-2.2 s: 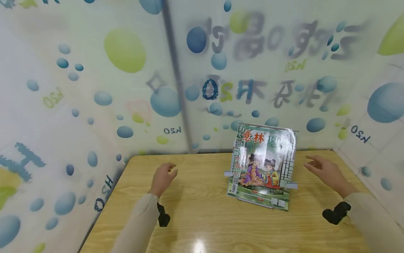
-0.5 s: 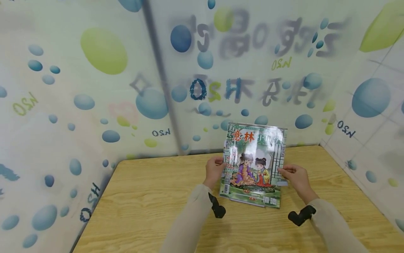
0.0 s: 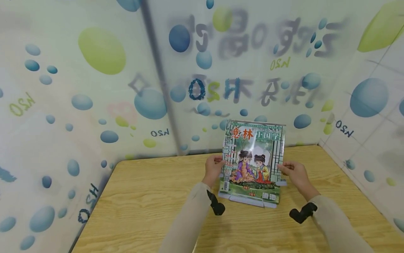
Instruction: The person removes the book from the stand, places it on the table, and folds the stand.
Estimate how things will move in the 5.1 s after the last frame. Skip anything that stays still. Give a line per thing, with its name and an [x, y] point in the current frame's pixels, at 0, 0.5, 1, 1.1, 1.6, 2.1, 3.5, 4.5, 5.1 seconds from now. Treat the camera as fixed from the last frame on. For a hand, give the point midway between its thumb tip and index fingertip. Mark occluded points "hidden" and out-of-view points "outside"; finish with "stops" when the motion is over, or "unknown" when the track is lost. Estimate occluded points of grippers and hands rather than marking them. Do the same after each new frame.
green illustrated magazine book: [252, 162] [252, 157] [253, 151] [253, 150] [255, 141] [257, 134] [300, 171] [326, 188] [345, 199]
left hand: [221, 159] [221, 156] [221, 152] [221, 151] [220, 144] [220, 139] [262, 171] [289, 188] [303, 197]
right hand: [276, 165] [276, 160] [277, 154] [277, 153] [280, 146] [283, 137] [326, 157] [351, 175] [368, 187]

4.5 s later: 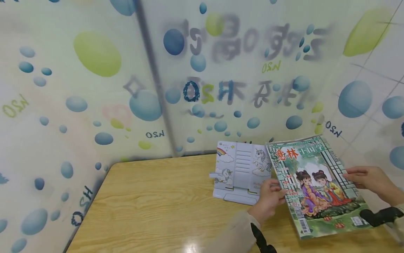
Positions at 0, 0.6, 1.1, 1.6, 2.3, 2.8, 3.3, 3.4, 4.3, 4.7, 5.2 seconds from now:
green illustrated magazine book: [314, 184] [331, 193] [330, 195] [321, 194] [319, 196] [314, 193] stops
left hand: [281, 186] [294, 195] [292, 201] [289, 203] [288, 201] [281, 201] [267, 188] [264, 185] [214, 164] [209, 159] [214, 158]
right hand: [340, 173] [356, 184] unknown

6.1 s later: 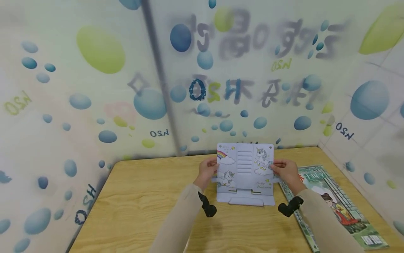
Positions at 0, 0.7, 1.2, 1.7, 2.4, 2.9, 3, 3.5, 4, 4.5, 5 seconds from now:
lavender unicorn book stand: [245, 174] [241, 175] [238, 177] [235, 178] [232, 179] stops
left hand: [215, 162] [211, 168] [209, 172] [207, 177] [206, 182] stops
right hand: [268, 164] [262, 161] [258, 160] [253, 158] [247, 157] [245, 156] [245, 156] [249, 171] [254, 191] [251, 195] [250, 194]

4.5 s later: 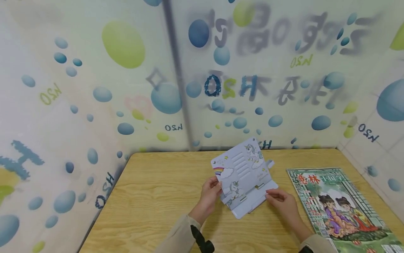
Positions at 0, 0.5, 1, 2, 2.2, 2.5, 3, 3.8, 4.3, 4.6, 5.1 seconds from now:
lavender unicorn book stand: [243, 178] [243, 177] [242, 178] [239, 178] [238, 178] [236, 179] [233, 178] [232, 179] [232, 181] [233, 182] [234, 183]
left hand: [218, 180] [218, 180] [217, 182] [217, 189] [217, 190] [217, 192] [218, 195] [222, 196] [226, 197] [229, 199] [232, 201]
right hand: [263, 194] [262, 193] [261, 191] [259, 188] [259, 187] [258, 184] [256, 182] [252, 177] [249, 176] stops

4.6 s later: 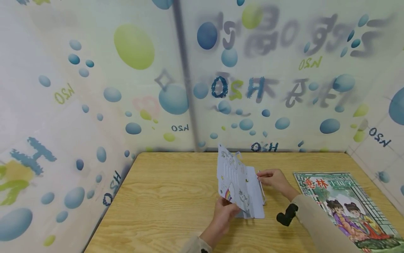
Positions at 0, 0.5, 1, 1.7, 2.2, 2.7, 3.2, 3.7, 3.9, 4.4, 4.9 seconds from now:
lavender unicorn book stand: [239, 183] [240, 185] [240, 184] [240, 184] [240, 184] [239, 182] [238, 181] [240, 181] [241, 181] [244, 182] [249, 183]
left hand: [234, 201] [238, 203] [234, 202] [214, 181] [213, 167] [217, 168] [217, 167] [224, 165] [226, 164] [235, 161] [244, 159]
right hand: [255, 177] [255, 176] [258, 178] [256, 190] [236, 203] [228, 201] [229, 201] [234, 199] [236, 198] [243, 196] [251, 195]

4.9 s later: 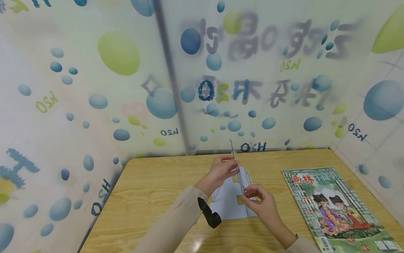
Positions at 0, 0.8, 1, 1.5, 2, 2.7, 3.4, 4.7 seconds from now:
left hand: [233, 159] [229, 161] [220, 166] [210, 184] [215, 189] [222, 191] [225, 194] [226, 197]

